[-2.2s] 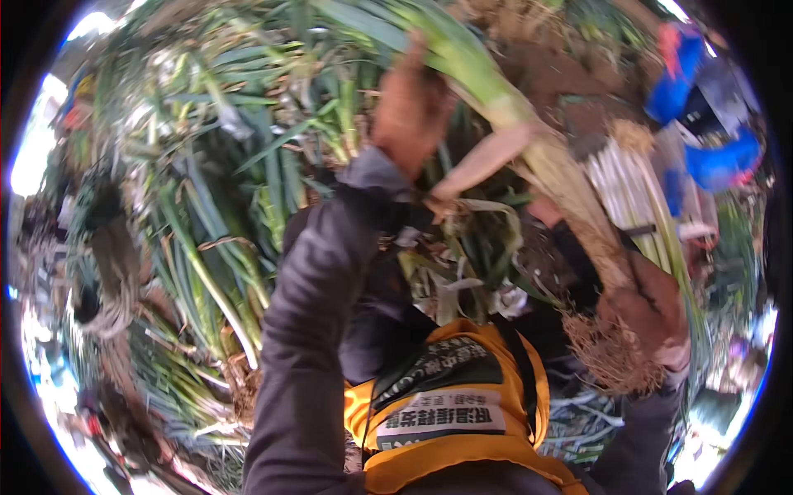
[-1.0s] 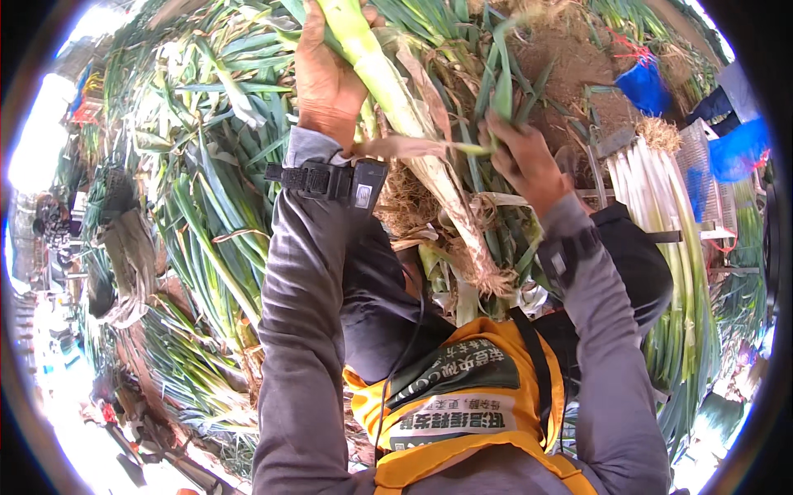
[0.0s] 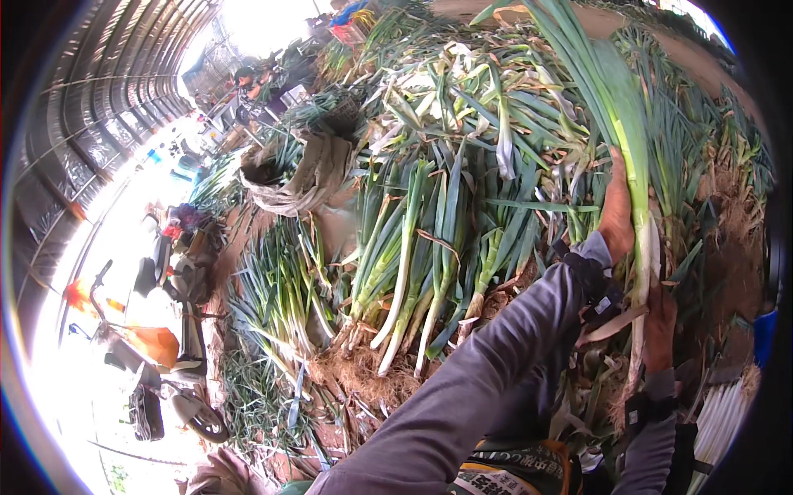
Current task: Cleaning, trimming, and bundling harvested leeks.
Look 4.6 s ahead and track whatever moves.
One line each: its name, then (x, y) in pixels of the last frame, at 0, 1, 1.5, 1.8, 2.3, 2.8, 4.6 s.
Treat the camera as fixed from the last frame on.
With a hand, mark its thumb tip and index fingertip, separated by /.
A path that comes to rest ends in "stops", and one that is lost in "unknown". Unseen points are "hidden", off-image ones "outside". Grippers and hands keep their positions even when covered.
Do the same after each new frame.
large leek with thick white stalk: (638, 192) (651, 218) (628, 200) (582, 187) (584, 210) (584, 229) (621, 182)
left hand: (610, 148)/(646, 173) (651, 179)/(650, 194) (621, 157)/(629, 176) (579, 149)/(572, 145) (570, 155)/(572, 157) (548, 161)/(551, 172) (611, 156)/(617, 152)
right hand: (657, 290)/(652, 280) (653, 299)/(643, 305) (629, 321)/(620, 324) (612, 369)/(613, 363) (611, 355)/(629, 332) (609, 366)/(613, 356) (606, 379)/(607, 376)

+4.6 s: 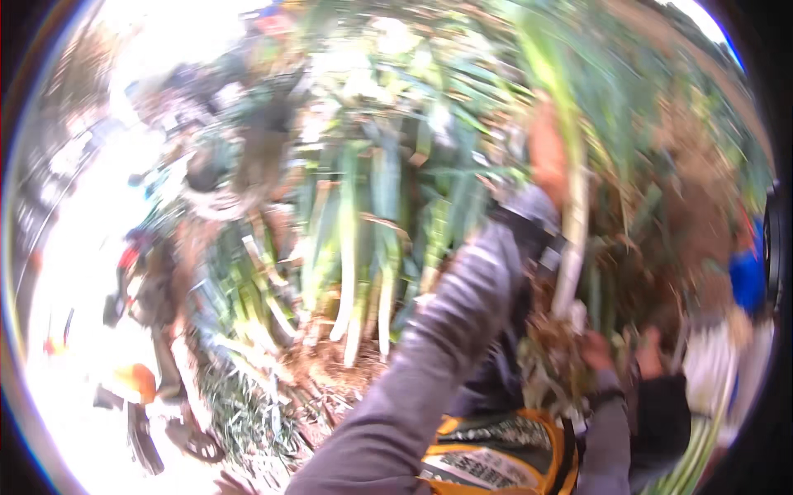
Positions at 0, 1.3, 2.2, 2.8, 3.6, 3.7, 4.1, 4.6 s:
large leek with thick white stalk: (570, 136) (629, 188) (609, 179) (569, 183) (604, 156) (610, 154) (610, 152) (610, 161)
left hand: (557, 110)/(564, 106) (624, 143)/(631, 138) (604, 158)/(591, 142) (568, 144)/(568, 140) (587, 120)/(589, 116) (605, 122)/(603, 119) (615, 130)/(609, 125) (614, 137)/(601, 128)
right hand: (581, 336)/(582, 333) (632, 196)/(635, 185) (610, 197)/(616, 190) (644, 295)/(650, 272) (614, 255)/(622, 241) (622, 254)/(624, 241) (617, 251)/(622, 243) (604, 268)/(609, 264)

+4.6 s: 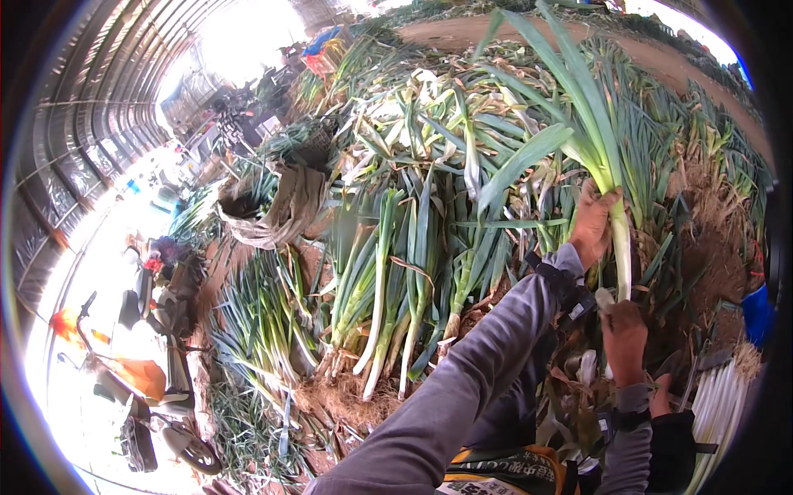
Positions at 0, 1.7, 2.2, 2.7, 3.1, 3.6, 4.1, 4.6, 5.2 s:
large leek with thick white stalk: (617, 213) (540, 215) (547, 222) (525, 205) (553, 229) (571, 238) (550, 225) (568, 227) (564, 211)
left hand: (620, 190)/(609, 182) (518, 161)/(519, 163) (519, 178)/(529, 179) (494, 189)/(494, 185) (527, 188)/(517, 186) (522, 188)/(516, 183) (516, 191)/(507, 182) (521, 189)/(511, 168) (532, 151)/(542, 155)
right hand: (611, 313)/(615, 309) (623, 354)/(629, 346) (614, 382)/(616, 380) (661, 395)/(666, 378) (633, 348)/(618, 331) (636, 357)/(627, 349) (635, 388)/(640, 380) (637, 349)/(649, 333) (665, 362)/(662, 360)

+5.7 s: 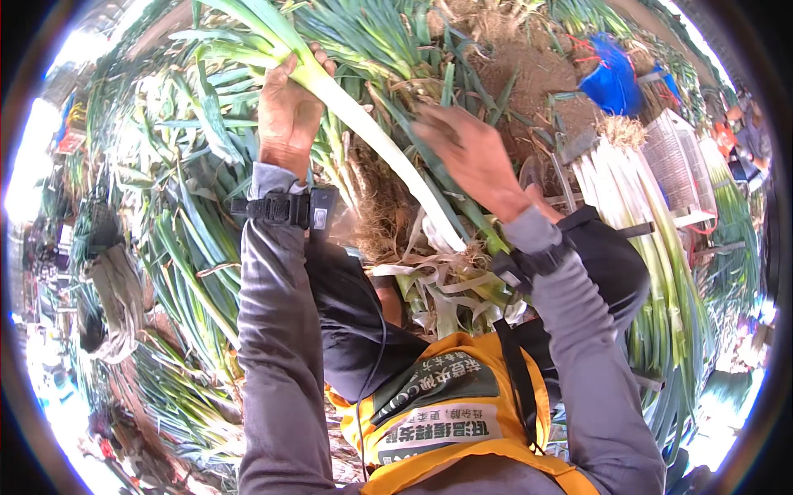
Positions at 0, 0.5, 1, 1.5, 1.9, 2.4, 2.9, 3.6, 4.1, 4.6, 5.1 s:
large leek with thick white stalk: (328, 93) (366, 96) (364, 104) (337, 97) (391, 86) (430, 94) (456, 90) (460, 124) (431, 94) (421, 84) (611, 60)
left hand: (289, 58)/(305, 44) (343, 53)/(345, 37) (317, 50)/(327, 46) (298, 63)/(306, 56) (388, 73)/(381, 54) (450, 97)/(443, 74) (474, 111)/(471, 87) (461, 142)/(460, 122) (421, 74)/(426, 68) (372, 69)/(370, 52) (443, 89)/(451, 87)
right hand: (420, 133)/(426, 113) (403, 104)/(397, 104) (453, 153)/(464, 135) (429, 182)/(435, 146) (378, 69)/(395, 51) (424, 43)/(433, 35) (442, 68)/(443, 49) (427, 115)/(422, 101) (433, 136)/(438, 121) (450, 94)/(428, 102) (596, 46)/(583, 44)

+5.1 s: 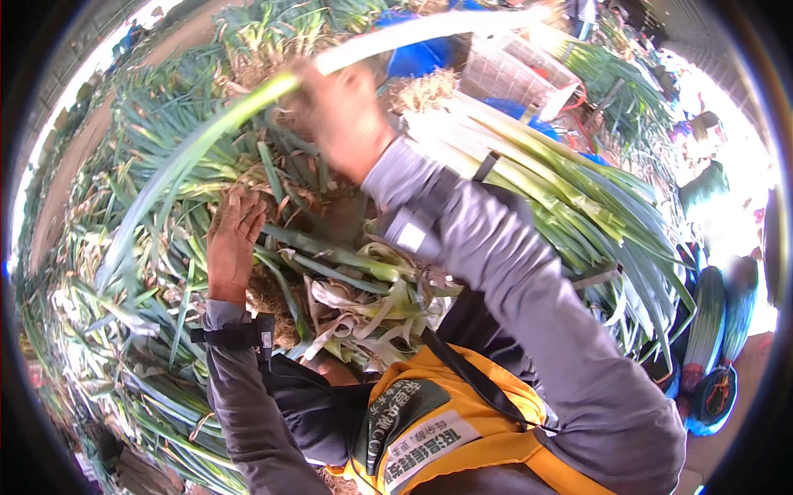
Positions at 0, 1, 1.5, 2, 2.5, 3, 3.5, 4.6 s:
large leek with thick white stalk: (304, 74) (560, 161) (544, 166) (540, 172) (546, 171) (538, 161) hidden hidden
slender leek with green leaves: hidden hidden hidden hidden hidden hidden (194, 264) (206, 275)
left hand: (228, 200)/(239, 187) (350, 173)/(349, 176) (469, 118)/(470, 112) (466, 123)/(463, 119) (473, 120)/(467, 113) (457, 131)/(450, 121) (414, 318)/(414, 296) (304, 303)/(298, 270)
right hand: (297, 67)/(289, 75) (569, 179)/(567, 165) (559, 184)/(555, 167) (555, 185)/(562, 180) (559, 179)/(560, 171) (582, 175)/(569, 158) (343, 201)/(340, 185) (267, 316)/(254, 297)

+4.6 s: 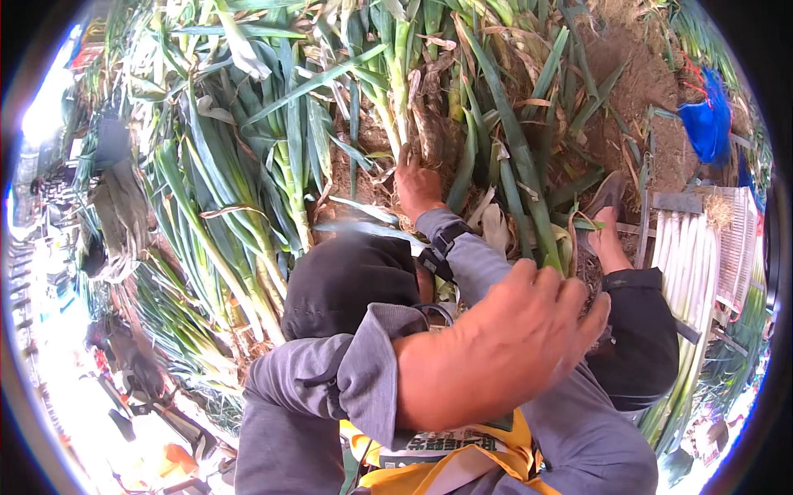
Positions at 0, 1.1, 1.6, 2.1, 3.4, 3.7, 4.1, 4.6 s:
slender leek with green leaves: (400, 87) (609, 327) (538, 131) (527, 123) (515, 54) (572, 106) (582, 112) outside
left hand: (560, 340)/(588, 297) (512, 62)/(538, 72) outside/(512, 11) (493, 7)/outside (455, 88)/(467, 33) (555, 30)/(548, 25) (572, 43)/(563, 38) outside
right hand: (407, 176)/(414, 147) (606, 324)/(591, 285) (550, 168)/(549, 149) (530, 118)/(527, 75) (494, 58)/(504, 22) (571, 90)/(565, 75) (600, 151)/(591, 144) (550, 234)/(555, 214)

